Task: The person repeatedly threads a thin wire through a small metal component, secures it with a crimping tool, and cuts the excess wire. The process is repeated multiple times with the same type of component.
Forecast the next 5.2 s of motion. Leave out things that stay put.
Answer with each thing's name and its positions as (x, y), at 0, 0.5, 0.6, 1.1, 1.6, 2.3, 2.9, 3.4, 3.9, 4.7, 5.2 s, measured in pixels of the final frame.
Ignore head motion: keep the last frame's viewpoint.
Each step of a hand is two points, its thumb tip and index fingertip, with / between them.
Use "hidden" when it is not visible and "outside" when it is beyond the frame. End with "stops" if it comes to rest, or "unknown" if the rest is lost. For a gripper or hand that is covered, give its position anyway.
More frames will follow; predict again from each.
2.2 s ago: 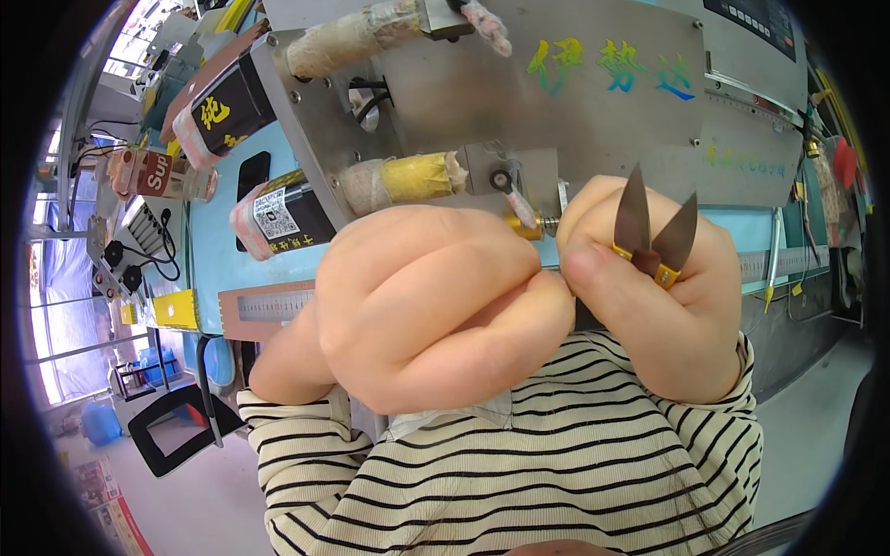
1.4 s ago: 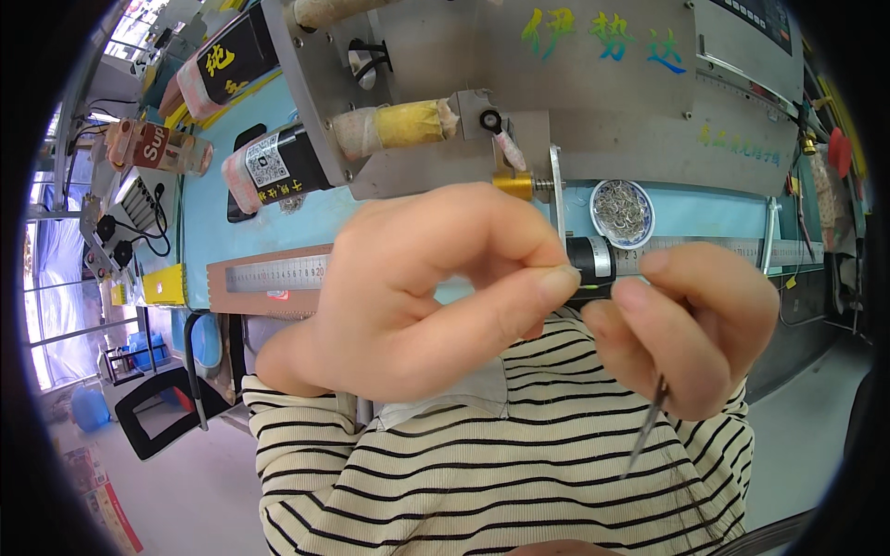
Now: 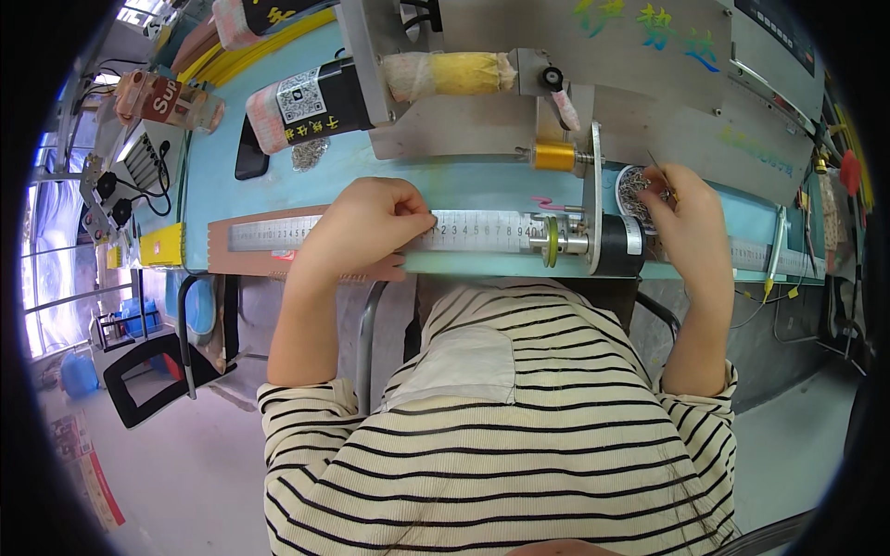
yellow-handled thread snips: (663, 183) (654, 190) (664, 189) (679, 192) (706, 178) (699, 251) (710, 143) (619, 61) (607, 34) (631, 76) (630, 70)
tape-wrapped clamp lever on yellow spindle: (562, 101) (562, 101) (562, 101) (562, 101) (562, 101) (562, 101) (562, 101) (562, 101) (544, 116) (538, 91) (541, 96)
small metal fish hook with line: hidden hidden hidden hidden hidden (621, 263) (587, 154) (549, 74) (551, 78) stops
left hand: (427, 224)/(416, 229) (430, 214)/(402, 215) (419, 197)/(395, 202) (439, 196)/(420, 203) (517, 238)/(505, 221) (596, 286)/(601, 261) (518, 143)/(548, 78) (488, 110)/(538, 43) (504, 137)/(538, 55) (490, 92)/(508, 66) (514, 107)/(494, 91)
right hand: (650, 195)/(652, 177) (651, 195)/(652, 168) (653, 195)/(654, 167) (660, 196)/(663, 171) (671, 175)/(679, 154) (623, 271)/(634, 237) (636, 149)/(637, 140) (567, 82)/(576, 92) (563, 74)/(575, 78) (574, 80)/(565, 85) (567, 82)/(565, 90)

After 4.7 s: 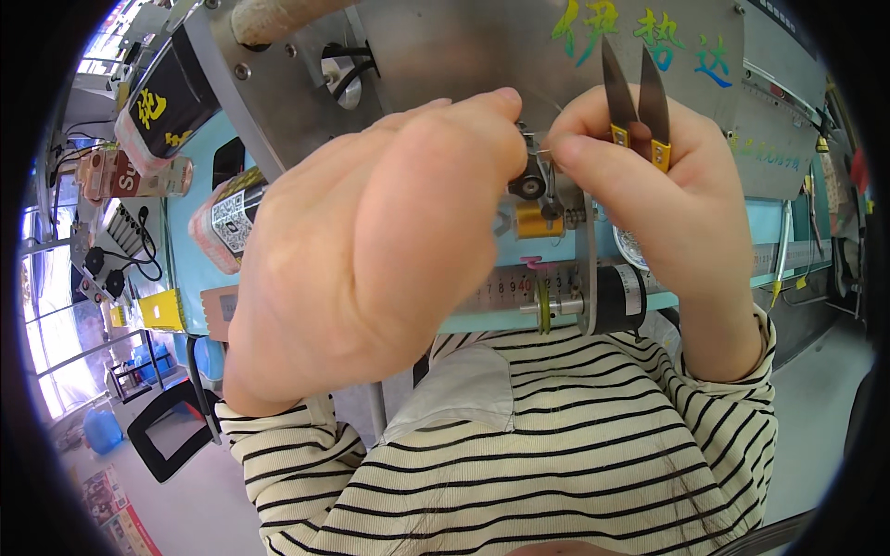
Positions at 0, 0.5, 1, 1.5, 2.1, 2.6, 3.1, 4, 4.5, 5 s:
yellow-handled thread snips: (640, 133) (638, 122) (636, 123) (691, 128) (546, 269) (674, 119) (623, 144) (643, 164) (663, 116) (659, 199)
tape-wrapped clamp lever on yellow spindle: (517, 189) (524, 191) (522, 191) (513, 187) (480, 178) (502, 183) (489, 177) hidden hidden hidden
left hand: (456, 180)/(472, 163) (489, 189)/(459, 193) (462, 194)/(445, 198) (439, 175)/(429, 208) (352, 206)/(396, 115) (390, 205)/(432, 154) (358, 211)/(402, 130) (390, 188)/(399, 151) (390, 188)/(394, 157) (419, 210)/(437, 157)
right hand: (564, 147)/(553, 152) (555, 148)/(553, 159) (551, 151)/(555, 162) (597, 143)/(589, 121) (498, 190)/(529, 153) (588, 182)/(592, 160) (550, 207)/(559, 179) (566, 173)/(559, 168) (580, 148)/(580, 135) (582, 224)/(592, 217)

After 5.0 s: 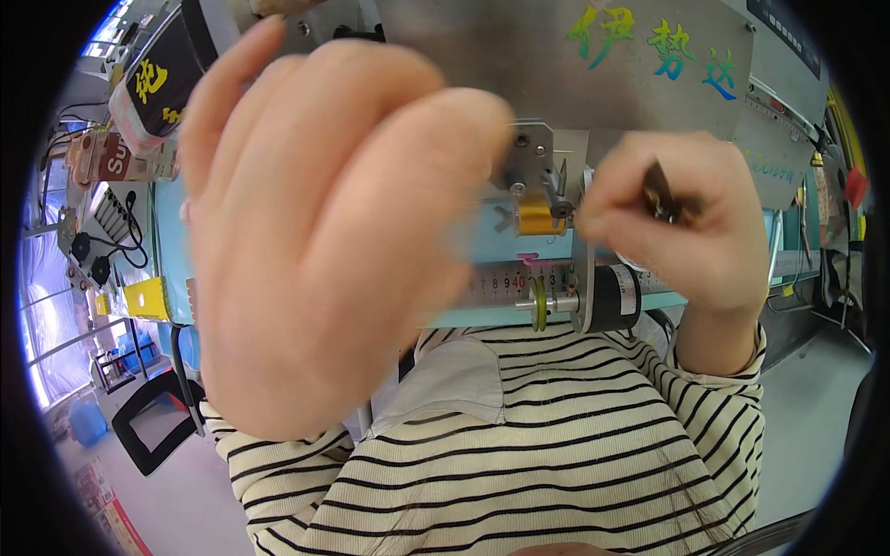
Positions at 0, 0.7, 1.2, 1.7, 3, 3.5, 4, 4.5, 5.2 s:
yellow-handled thread snips: (666, 203) (651, 228) (720, 202) (731, 297) (809, 103) outside outside outside outside
left hand: (431, 201)/(459, 147) (494, 349)/(546, 328) (524, 360)/(562, 344) (653, 367)/(639, 326) unknown
right hand: (590, 223)/(600, 216) (642, 235)/(649, 211) (675, 205)/(683, 188) (665, 347)/(700, 282) (717, 73)/(704, 77) outside outside outside outside

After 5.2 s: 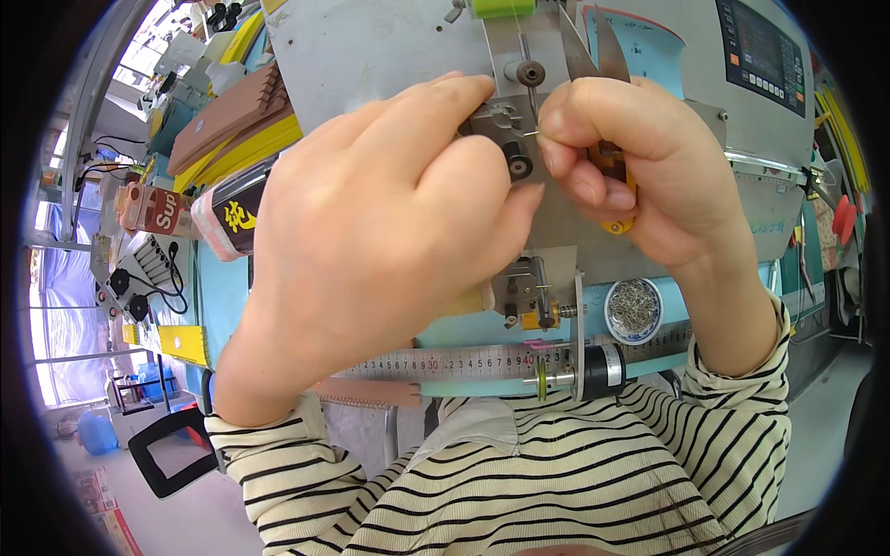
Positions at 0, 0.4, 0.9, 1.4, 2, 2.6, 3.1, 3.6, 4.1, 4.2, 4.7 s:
yellow-handled thread snips: (612, 150) (606, 164) (661, 132) (571, 250) (628, 151) (653, 143) (641, 151) (654, 149) (744, 135) (773, 167) (827, 265)
tape-wrapped clamp lever on beige spindle: (513, 167) (516, 167) (512, 168) (487, 165) (494, 163) hidden hidden hidden hidden hidden hidden
left hand: (489, 183)/(423, 208) (471, 187)/(426, 209) (428, 177)/(408, 195) (423, 210)/(450, 142) (359, 189)/(395, 110) (364, 183)/(372, 131) (362, 172)/(374, 131) (359, 172)/(369, 129) (467, 131)/(458, 73) (549, 195)/(541, 137) (431, 217)/(440, 200)
right hand: (546, 105)/(555, 159) (548, 111)/(545, 160) (587, 120)/(578, 142) (485, 173)/(519, 125) (567, 171)/(532, 141) (564, 144)/(554, 145) (552, 141)/(552, 137) (560, 139)/(558, 131) (620, 64)/(615, 36) (649, 55)/(645, 27) (762, 258)/(723, 219)

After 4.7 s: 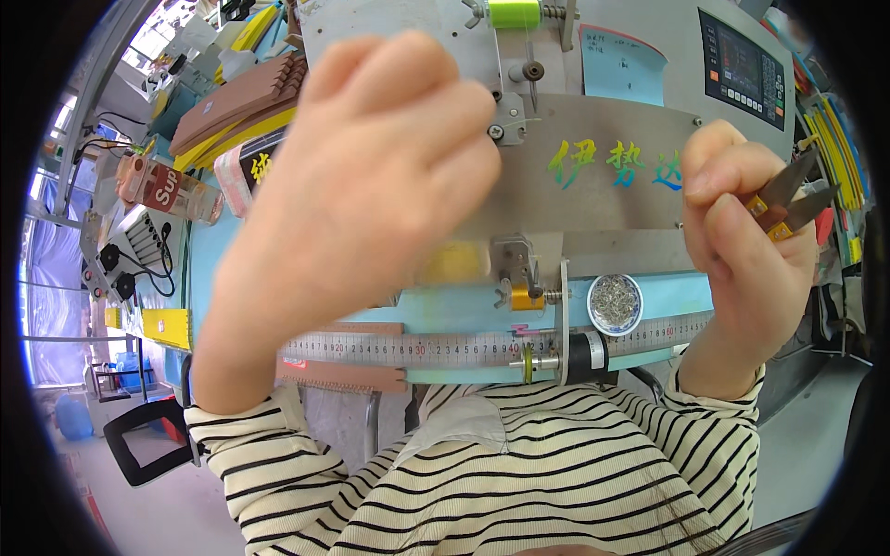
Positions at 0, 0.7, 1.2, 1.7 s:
yellow-handled thread snips: (776, 208) (682, 95) (684, 99) (687, 102)
left hand: (449, 181)/(462, 162) outside outside (471, 90)/(475, 63)
right hand: (719, 208)/(686, 181) (623, 76)/(617, 77) (625, 83)/(617, 78) (632, 86)/(619, 76)

